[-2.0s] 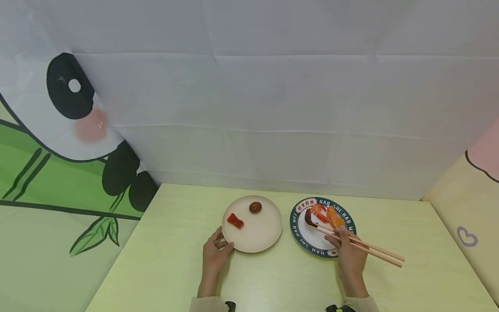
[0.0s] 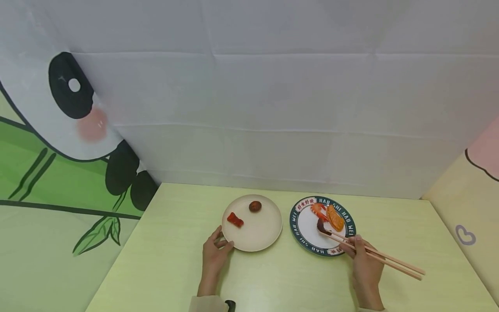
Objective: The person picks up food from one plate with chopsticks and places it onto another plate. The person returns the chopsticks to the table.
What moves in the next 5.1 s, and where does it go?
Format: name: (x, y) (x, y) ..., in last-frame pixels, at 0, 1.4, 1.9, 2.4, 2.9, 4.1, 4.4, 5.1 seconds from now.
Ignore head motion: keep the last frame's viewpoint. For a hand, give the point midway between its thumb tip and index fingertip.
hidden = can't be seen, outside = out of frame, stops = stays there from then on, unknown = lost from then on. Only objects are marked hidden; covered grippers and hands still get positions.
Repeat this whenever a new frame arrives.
pair of wooden chopsticks: (374, 254) (380, 258) (382, 258) (381, 258) (381, 259) (391, 263) stops
right hand: (344, 232) (349, 236) (352, 237) (353, 237) (352, 238) (360, 241) stops

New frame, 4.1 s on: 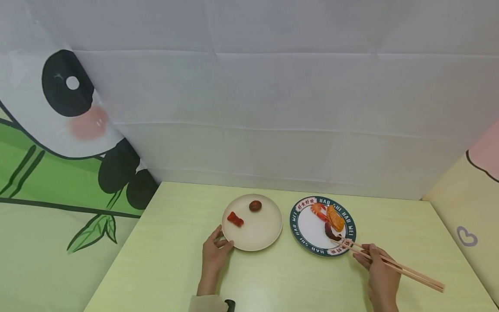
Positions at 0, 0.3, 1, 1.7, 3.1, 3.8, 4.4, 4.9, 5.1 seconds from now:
pair of wooden chopsticks: (392, 264) (393, 264) (390, 262) (363, 251) (317, 239) (312, 239) (308, 239) (303, 238) (299, 237)
right hand: (361, 242) (361, 242) (362, 239) (334, 230) (291, 225) (286, 225) (282, 226) (277, 225) (273, 225)

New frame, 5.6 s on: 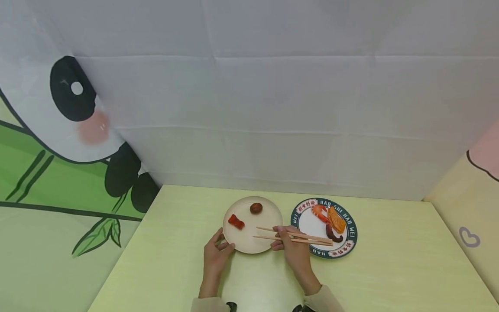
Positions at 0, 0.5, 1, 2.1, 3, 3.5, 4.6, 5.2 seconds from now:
pair of wooden chopsticks: (294, 237) (288, 236) (283, 235) (273, 230) (271, 227) (271, 225) (278, 224) (285, 226)
red rib-shaped meat piece: (236, 222) (236, 222) (236, 222) (236, 222) (237, 220) (238, 220) (245, 219) (248, 219)
right hand: (269, 227) (263, 227) (259, 225) (249, 223) (246, 221) (248, 219) (256, 217) (263, 218)

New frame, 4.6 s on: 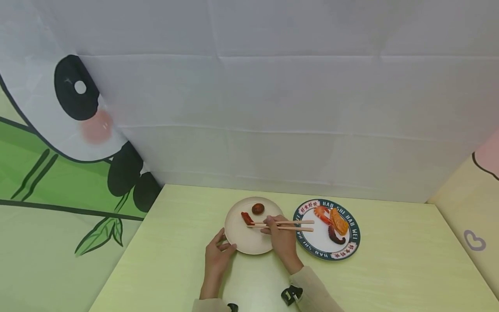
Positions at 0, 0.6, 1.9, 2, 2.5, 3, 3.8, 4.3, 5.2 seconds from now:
pair of wooden chopsticks: (281, 225) (287, 227) (302, 233) (304, 233) (310, 234) (314, 236) (325, 239) (338, 241) (355, 246)
red rib-shaped meat piece: (247, 219) (250, 219) (261, 220) (263, 221) (268, 220) (270, 220) (279, 220) (290, 218) (305, 220)
right hand: (258, 218) (265, 219) (281, 221) (282, 222) (287, 222) (291, 223) (302, 224) (314, 225) (328, 227)

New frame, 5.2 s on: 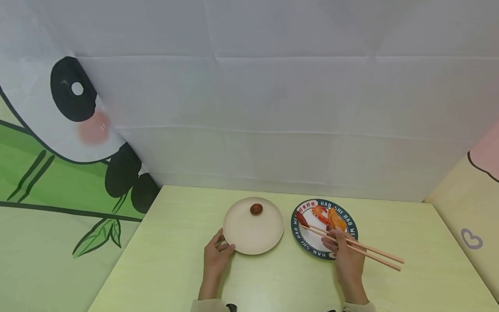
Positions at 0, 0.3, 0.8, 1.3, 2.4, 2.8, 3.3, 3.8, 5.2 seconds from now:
pair of wooden chopsticks: (352, 245) (356, 248) (360, 250) (364, 252) (368, 254) stops
red rib-shaped meat piece: (302, 220) (306, 221) (310, 221) (313, 222) (318, 225) (318, 226) (318, 226) (319, 227) (316, 224)
right hand: (326, 227) (330, 228) (334, 229) (337, 231) (340, 232) stops

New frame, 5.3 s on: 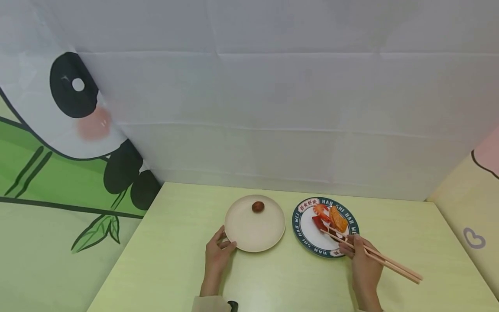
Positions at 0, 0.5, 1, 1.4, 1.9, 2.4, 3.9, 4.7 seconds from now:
pair of wooden chopsticks: (372, 254) (362, 246) (345, 242) (334, 237) (319, 233) (311, 228) (291, 218) (284, 217)
right hand: (346, 232) (334, 226) (317, 223) (307, 220) (291, 218) (284, 215) (266, 208) (261, 208)

